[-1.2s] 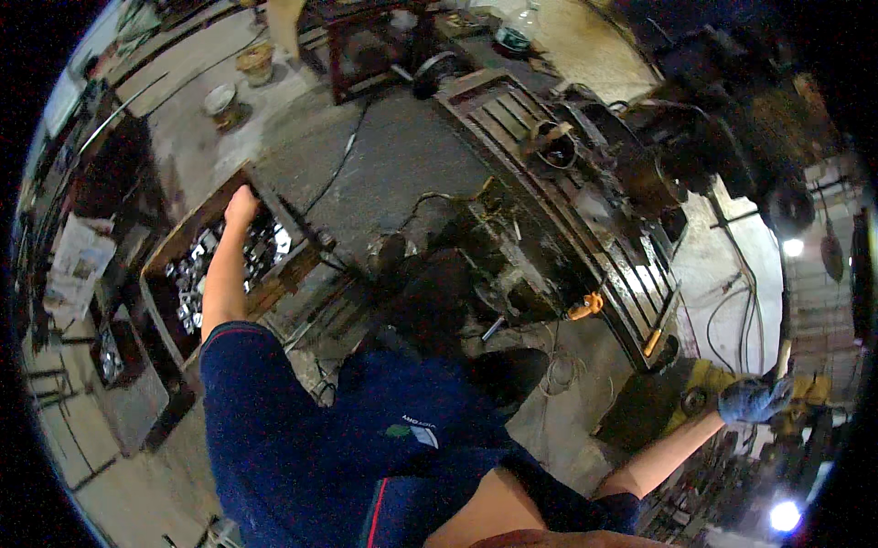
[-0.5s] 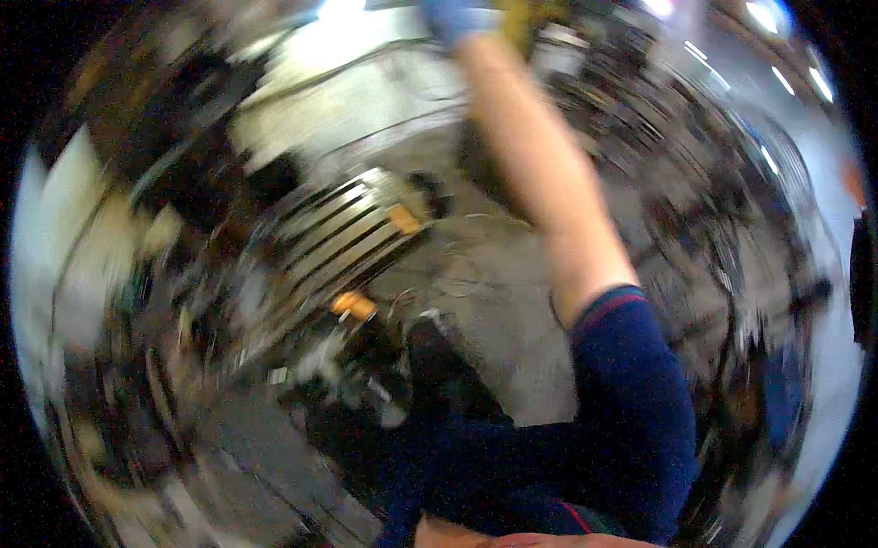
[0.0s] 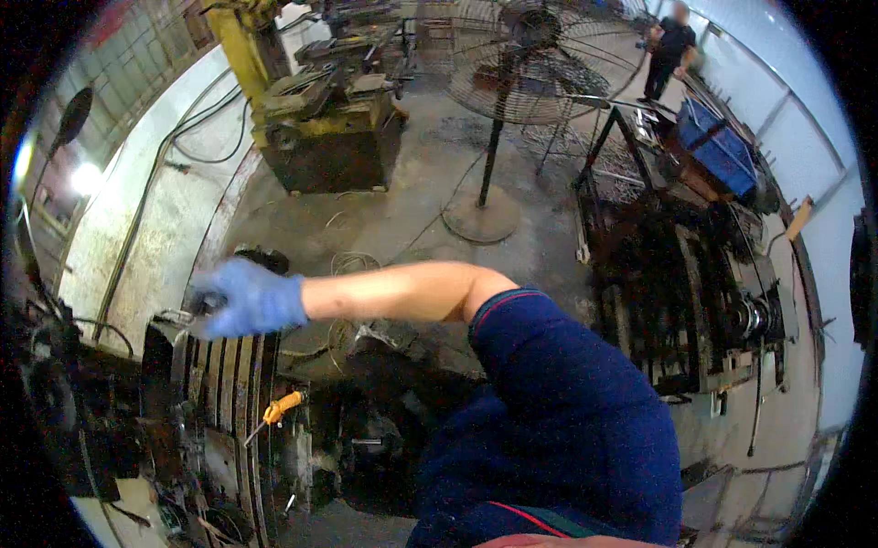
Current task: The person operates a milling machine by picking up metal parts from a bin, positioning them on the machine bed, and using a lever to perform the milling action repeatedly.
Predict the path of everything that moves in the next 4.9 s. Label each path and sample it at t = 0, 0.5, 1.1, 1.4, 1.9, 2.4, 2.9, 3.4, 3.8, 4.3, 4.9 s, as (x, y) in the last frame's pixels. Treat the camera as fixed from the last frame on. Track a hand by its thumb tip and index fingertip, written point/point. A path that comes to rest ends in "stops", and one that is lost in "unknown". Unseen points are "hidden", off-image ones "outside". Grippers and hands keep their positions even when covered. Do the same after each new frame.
orange air blow gun: (280, 408) (280, 408) (280, 408) (280, 408) (280, 408) (275, 397) (234, 438) (214, 438) (301, 481) (346, 462) (260, 423)
left hand: (315, 484)/(310, 482) (309, 463)/(304, 462) (310, 473)/(305, 474) (311, 482)/(306, 484) outside outside outside outside (342, 542)/(338, 534) (317, 497)/(312, 486) (324, 497)/(317, 490)
right hand: (202, 333)/(201, 308) (349, 382)/(352, 375) (365, 389)/(372, 384) (366, 386)/(376, 381) (350, 366)/(345, 358) (298, 413)/(290, 400) (256, 425)/(251, 404) (231, 429)/(230, 407) (325, 454)/(317, 426) (372, 435)/(363, 407) (288, 414)/(291, 396)

